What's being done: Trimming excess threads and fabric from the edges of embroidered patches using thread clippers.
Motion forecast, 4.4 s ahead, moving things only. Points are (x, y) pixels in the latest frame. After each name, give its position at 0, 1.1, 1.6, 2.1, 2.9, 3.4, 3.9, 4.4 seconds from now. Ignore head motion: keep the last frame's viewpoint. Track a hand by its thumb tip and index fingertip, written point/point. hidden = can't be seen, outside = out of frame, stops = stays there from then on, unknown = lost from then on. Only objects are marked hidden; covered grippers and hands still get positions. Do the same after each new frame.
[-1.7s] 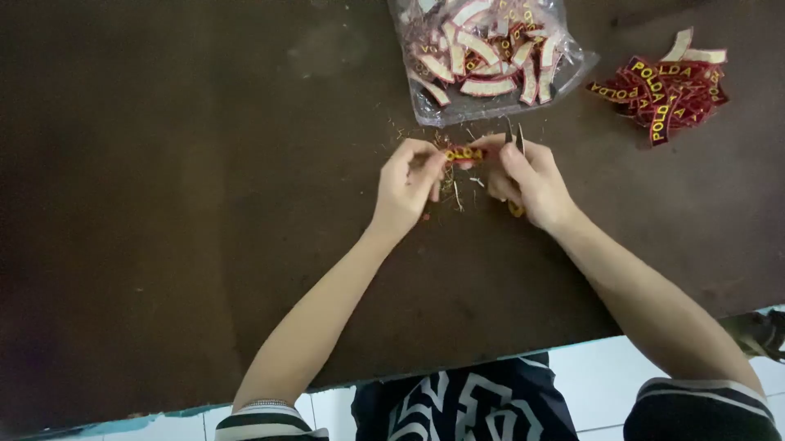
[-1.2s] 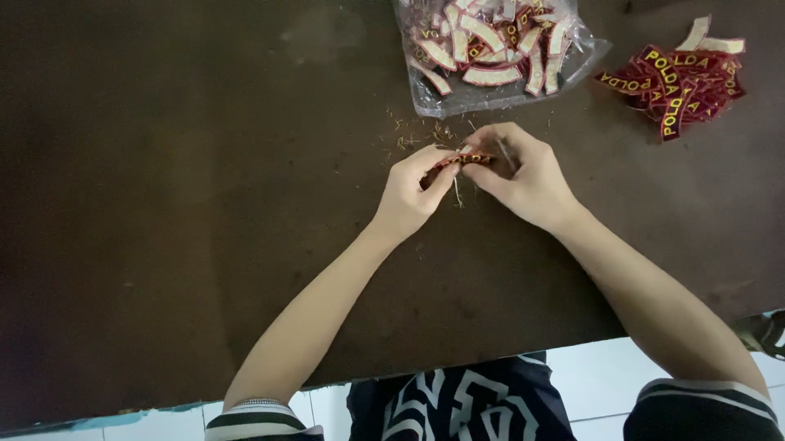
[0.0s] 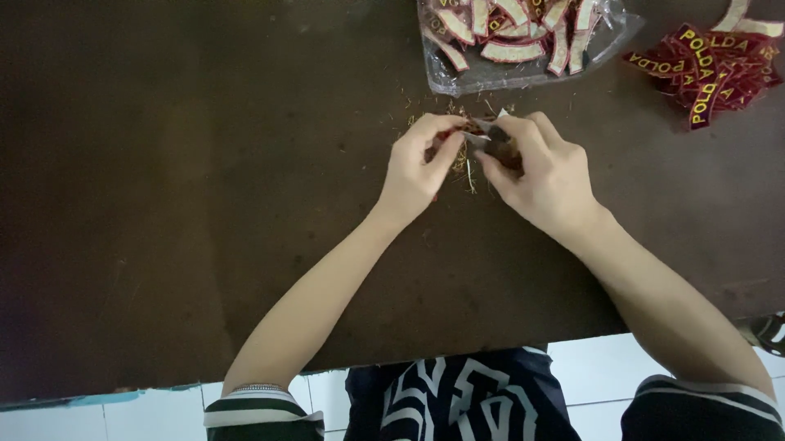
red and black POLDA patch: (459, 130) (477, 114) (481, 110) (480, 113) stops
left hand: (460, 135)/(469, 122) (447, 131)/(468, 109) (458, 137)/(470, 137) (452, 136)/(470, 140) stops
right hand: (489, 150)/(501, 124) (486, 161)/(505, 136) (483, 154)/(503, 137) (487, 165)/(501, 145) stops

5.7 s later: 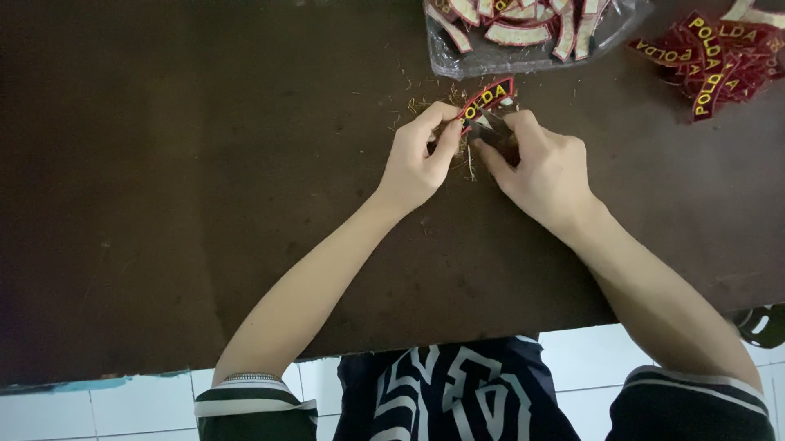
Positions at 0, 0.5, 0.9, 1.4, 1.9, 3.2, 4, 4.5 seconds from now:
red and black POLDA patch: (483, 99) (486, 102) (482, 104) (483, 108) (483, 132) (474, 108) (476, 113) (475, 115)
metal thread clippers: (499, 138) (497, 137) (495, 141) (497, 144) (540, 120) (501, 139) stops
right hand: (485, 142)/(506, 132) (479, 147)/(500, 131) (484, 149)/(494, 138) (485, 145)/(496, 138) (509, 122)/(504, 126) (491, 144)/(498, 140) (494, 144)/(504, 142) (494, 139)/(499, 136)

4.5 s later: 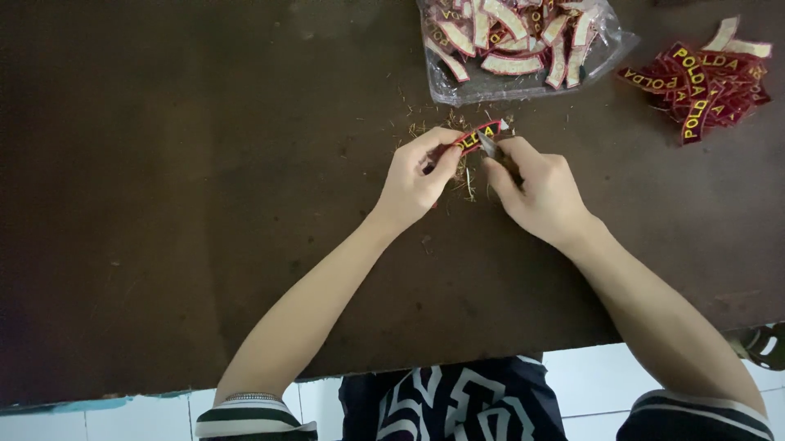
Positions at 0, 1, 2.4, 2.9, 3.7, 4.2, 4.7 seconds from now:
left hand: (459, 148)/(471, 145) (455, 146)/(467, 148) (451, 141)/(464, 153) (455, 143)/(467, 152) (455, 147)/(470, 155) (452, 144)/(467, 151) (462, 154)/(475, 162)
right hand: (492, 161)/(497, 158) (485, 172)/(498, 161) (479, 181)/(492, 167) (484, 171)/(502, 161) stops

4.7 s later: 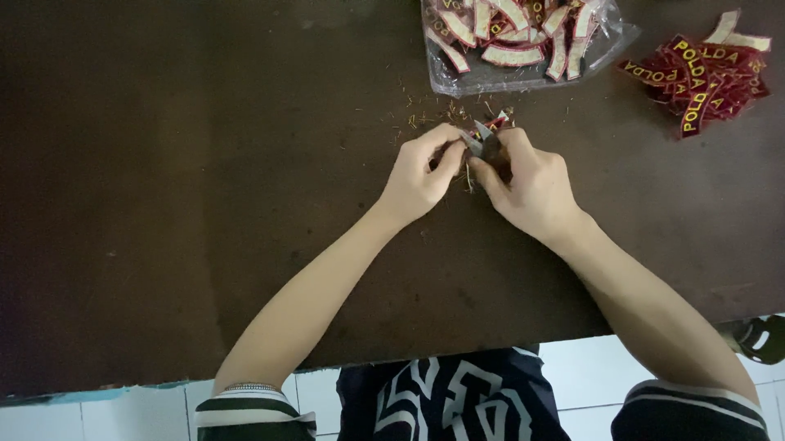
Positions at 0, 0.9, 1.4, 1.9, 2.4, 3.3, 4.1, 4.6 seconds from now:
red and black POLDA patch: (476, 134) (467, 130) (459, 153) (462, 147) (459, 163) (460, 145) (452, 135) (467, 142)
metal thread clippers: (493, 153) (501, 149) (514, 156) (514, 163) (503, 161) (519, 144) (504, 143) (509, 153)
left hand: (461, 145)/(474, 153) (451, 141)/(467, 138) (471, 155)/(480, 151) (467, 151)/(475, 143) (472, 153)/(473, 156) (462, 146)/(466, 141) (444, 145)/(447, 138) (458, 151)/(460, 147)
right hand: (480, 162)/(495, 150) (490, 155)/(502, 146) (499, 150)/(493, 147) (499, 153)/(500, 146) (492, 157)/(500, 152) (511, 140)/(520, 154) (490, 141)/(485, 127) (489, 152)/(487, 134)

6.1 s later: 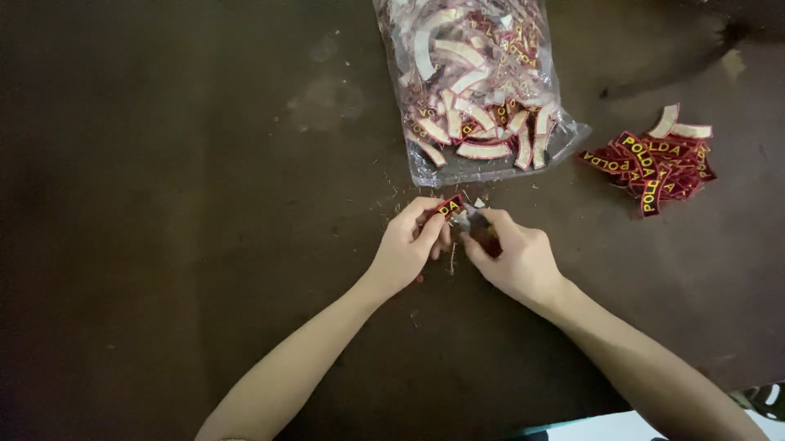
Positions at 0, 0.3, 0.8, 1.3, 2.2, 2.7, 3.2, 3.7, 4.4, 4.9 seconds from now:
red and black POLDA patch: (440, 212) (444, 218) (441, 229) (440, 212) (437, 217) stops
metal thread clippers: (478, 229) (480, 241) (477, 245) (476, 227) (479, 227) (483, 226) (478, 224) stops
left hand: (439, 215)/(451, 208) (449, 224)/(457, 217) (450, 232)/(456, 225) (439, 216)/(450, 211) (433, 222)/(452, 207) (433, 220)/(450, 206) (436, 219)/(446, 207) (440, 216)/(445, 215) stops

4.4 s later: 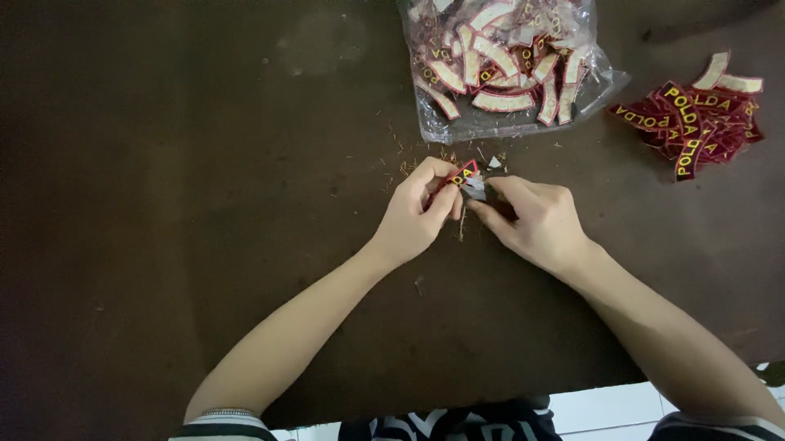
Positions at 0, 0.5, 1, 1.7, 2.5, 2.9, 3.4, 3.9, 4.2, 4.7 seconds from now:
red and black POLDA patch: (451, 181) (455, 185) (454, 183) (457, 191) (481, 177) (473, 183) (473, 169) stops
metal thread clippers: (488, 195) (493, 195) (490, 194) (513, 185) (547, 185) (506, 210) (499, 185) (496, 187) (496, 187) (505, 189)
right hand: (479, 203)/(490, 185) (482, 200)/(492, 186) (479, 201)/(489, 187) (494, 191)/(497, 173) (513, 178)/(519, 164) (491, 195)/(485, 195) (486, 193)/(501, 172) (486, 195)/(503, 177) (484, 195)/(501, 177) (486, 195)/(499, 171)

